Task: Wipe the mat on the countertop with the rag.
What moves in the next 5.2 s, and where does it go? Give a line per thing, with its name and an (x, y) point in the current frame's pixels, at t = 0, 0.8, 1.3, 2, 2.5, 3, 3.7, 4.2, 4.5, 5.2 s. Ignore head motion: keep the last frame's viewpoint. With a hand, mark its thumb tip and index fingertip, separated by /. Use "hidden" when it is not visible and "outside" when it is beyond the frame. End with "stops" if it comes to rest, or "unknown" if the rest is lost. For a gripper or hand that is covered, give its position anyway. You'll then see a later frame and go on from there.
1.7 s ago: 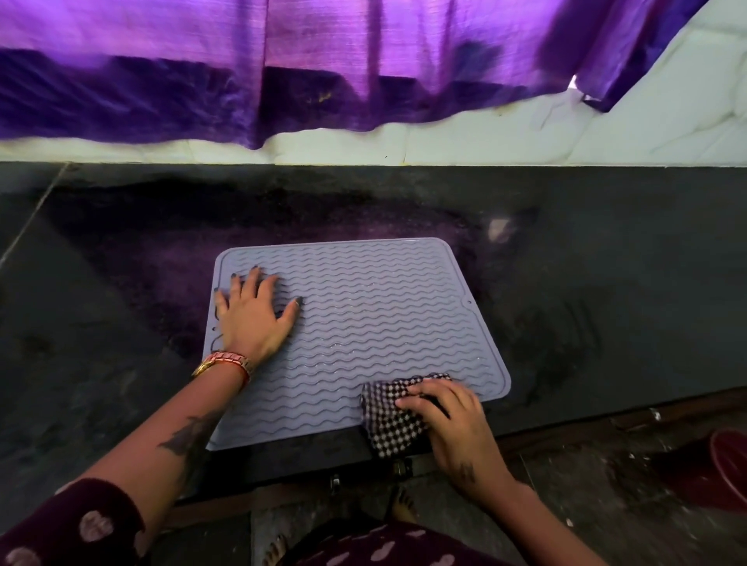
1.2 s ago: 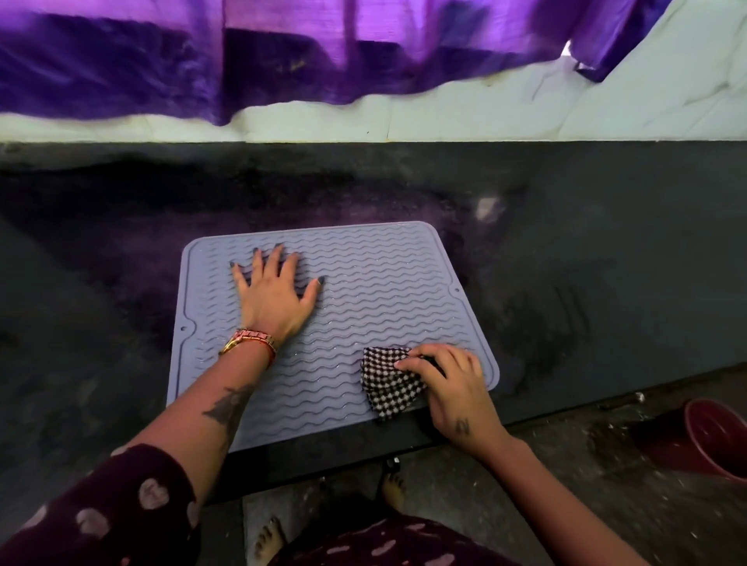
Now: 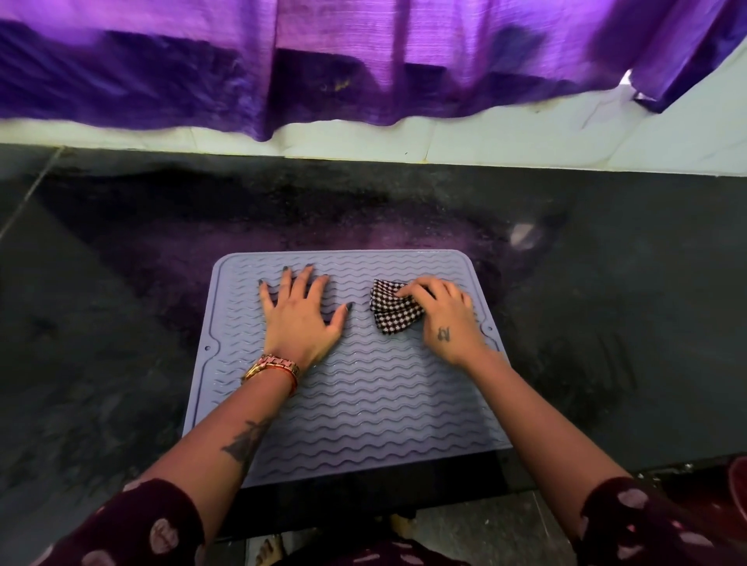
black and white checkered rag: (399, 306) (401, 262) (436, 260) (438, 296) (442, 348) (449, 371) (453, 410) (383, 432) (337, 450) (236, 450)
left hand: (348, 301)/(324, 272) (347, 300)/(324, 272) (347, 301)/(324, 272) (347, 301)/(324, 273) (347, 302)/(325, 274) (345, 301)/(325, 274) (342, 310)/(323, 270) (236, 340)/(233, 307) (231, 345)/(228, 316) (209, 337)/(224, 316)
right hand: (435, 314)/(400, 291) (433, 269)/(403, 248) (465, 274)/(445, 248) (471, 313)/(449, 284) (472, 375)/(450, 342) (483, 397)/(455, 359) (486, 441)/(466, 396) (414, 464)/(393, 415) (373, 469)/(347, 428) (271, 461)/(242, 425)

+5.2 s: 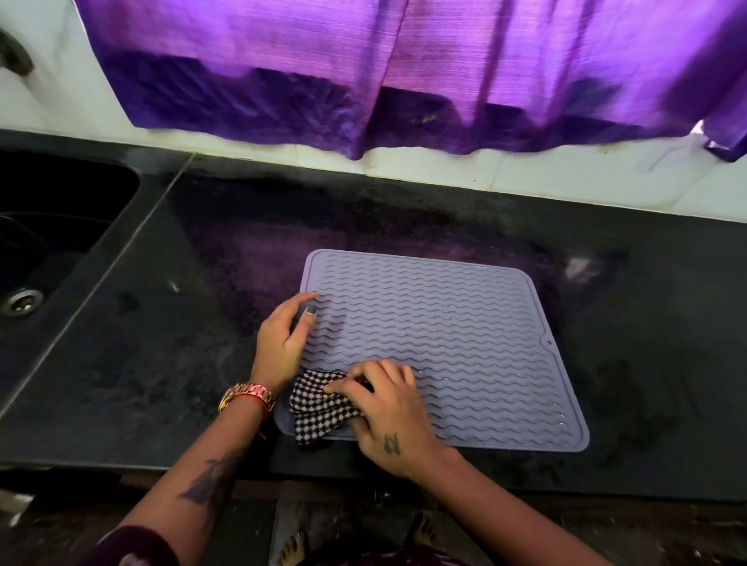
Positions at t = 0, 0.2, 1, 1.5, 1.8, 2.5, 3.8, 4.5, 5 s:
black and white checkered rag: (324, 404) (311, 405) (351, 367) (325, 376) (313, 395) (320, 320) (323, 263) (357, 258) (385, 262)
left hand: (312, 308)/(319, 296) (297, 300)/(311, 289) (293, 295)/(307, 290) (292, 294)/(305, 289) (292, 293)/(305, 289) (294, 298)/(302, 282) (298, 298)/(303, 283) stops
right hand: (352, 420)/(332, 384) (339, 424)/(318, 390) (348, 331)/(355, 313) (320, 394)/(298, 370) (313, 400)/(290, 382) (326, 328)/(303, 308) (330, 272)/(316, 243) (363, 267)/(353, 242) (389, 271)/(381, 250)

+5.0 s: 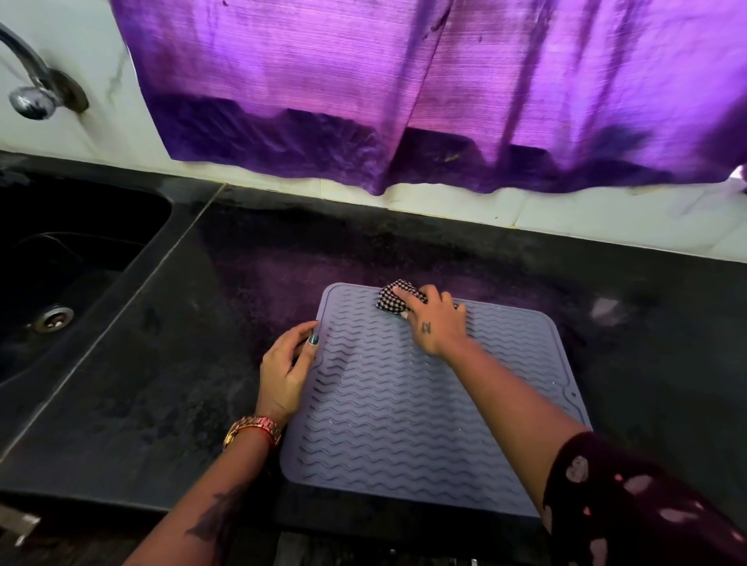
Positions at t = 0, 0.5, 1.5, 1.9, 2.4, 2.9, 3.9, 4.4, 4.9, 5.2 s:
black and white checkered rag: (402, 299) (433, 307) (504, 314) (525, 319) (546, 353) (516, 350) (393, 335) (344, 330) (323, 348) (345, 347)
left hand: (314, 337)/(320, 324) (326, 344)/(324, 324) (358, 357)/(335, 318) (356, 357)/(333, 320) (337, 360)/(317, 331) (316, 360)/(303, 332) (315, 358)/(303, 328) (306, 350)/(296, 317) (301, 350)/(292, 320) (307, 352)/(290, 321)
right hand: (405, 309)/(397, 286) (443, 314)/(432, 294) (510, 324)/(508, 302) (532, 328)/(535, 310) (542, 368)/(557, 346) (502, 363)/(520, 337) (369, 348)/(393, 315) (324, 354)/(348, 319) (317, 368)/(325, 326) (343, 365)/(345, 328)

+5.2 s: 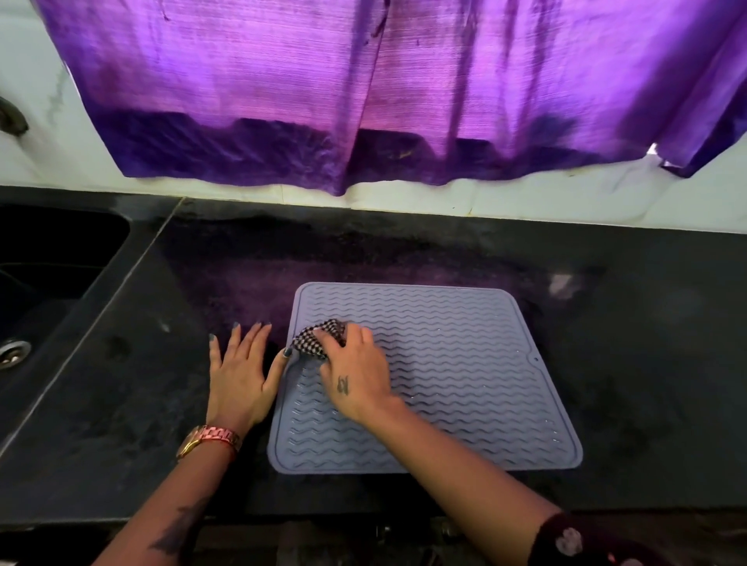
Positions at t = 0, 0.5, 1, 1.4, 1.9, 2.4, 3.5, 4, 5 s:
black and white checkered rag: (321, 340) (370, 346) (412, 344) (447, 345) (512, 350) (526, 362) (447, 372) (365, 378) (291, 398)
left hand: (285, 349)/(265, 323) (290, 350)/(267, 326) (294, 356)/(268, 331) (295, 357)/(267, 334) (295, 358)/(268, 334) (294, 359)/(269, 336) (291, 358)/(275, 334) (289, 356)/(276, 333) (261, 351)/(272, 328)
right hand: (321, 357)/(319, 322) (373, 380)/(368, 343) (417, 364)/(410, 331) (455, 361)/(448, 330) (519, 378)/(513, 346) (535, 382)/(532, 359) (439, 396)/(453, 365) (351, 412)/(364, 382) (256, 446)/(267, 407)

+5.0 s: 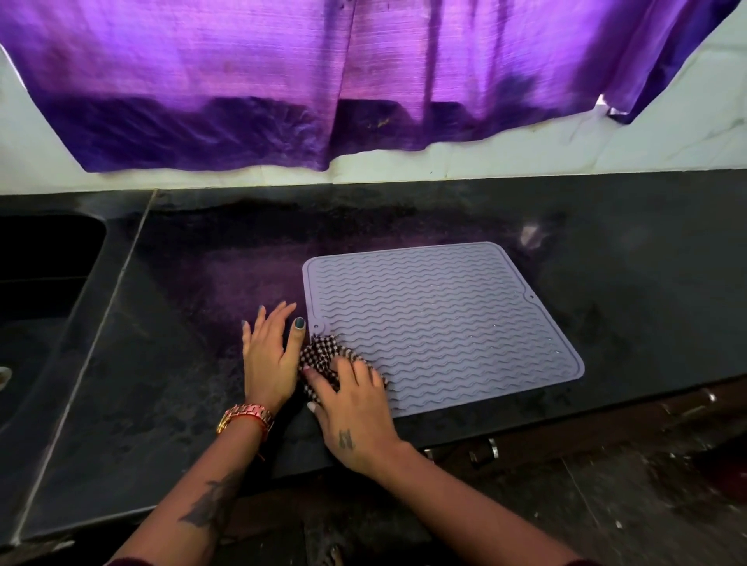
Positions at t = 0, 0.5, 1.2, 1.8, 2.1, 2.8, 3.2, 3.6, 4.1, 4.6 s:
black and white checkered rag: (330, 362) (338, 375) (433, 359) (497, 349) (514, 340) (508, 309) (499, 306) (458, 318) (413, 333) (380, 362)
left hand: (300, 320)/(294, 302) (312, 323)/(296, 304) (333, 335)/(305, 307) (337, 334)/(301, 308) (339, 332)/(302, 309) (337, 331)/(303, 308) (337, 332)/(303, 312) (402, 307)/(399, 292) (402, 306)/(420, 302) (369, 322)/(398, 325)
right hand: (308, 410)/(308, 375) (349, 402)/(335, 377) (453, 374)/(440, 352) (523, 355)/(509, 331) (545, 343)/(529, 321) (531, 306)/(525, 294) (509, 300)/(489, 302) (454, 315)/(442, 298) (412, 314)/(410, 299) (380, 369)/(376, 341)

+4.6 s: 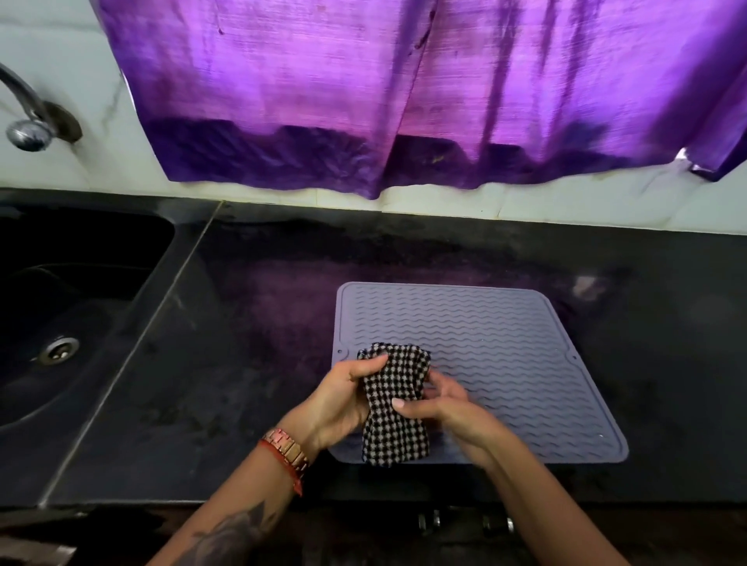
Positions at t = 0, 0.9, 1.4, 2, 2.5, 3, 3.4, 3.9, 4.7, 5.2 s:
black and white checkered rag: (394, 403) (383, 298) (366, 291) (365, 331) (367, 358) (365, 387) (364, 429) (419, 456) (455, 407) (444, 354)
left hand: (389, 359)/(418, 368) (336, 351)/(310, 324) (336, 349)/(311, 322) (328, 345)/(310, 324) (327, 343)/(310, 324) (326, 345)/(311, 328) (332, 350)/(311, 329) (337, 354)/(311, 330) (376, 335)/(353, 306) (371, 328)/(354, 298)
right hand: (392, 410)/(395, 378) (401, 312)/(369, 283) (378, 302)/(352, 280) (378, 343)/(346, 309) (378, 389)/(344, 355) (373, 442)/(339, 397) (376, 461)/(339, 431) (425, 478)/(397, 457) (475, 413)/(443, 386) (463, 371)/(433, 347)

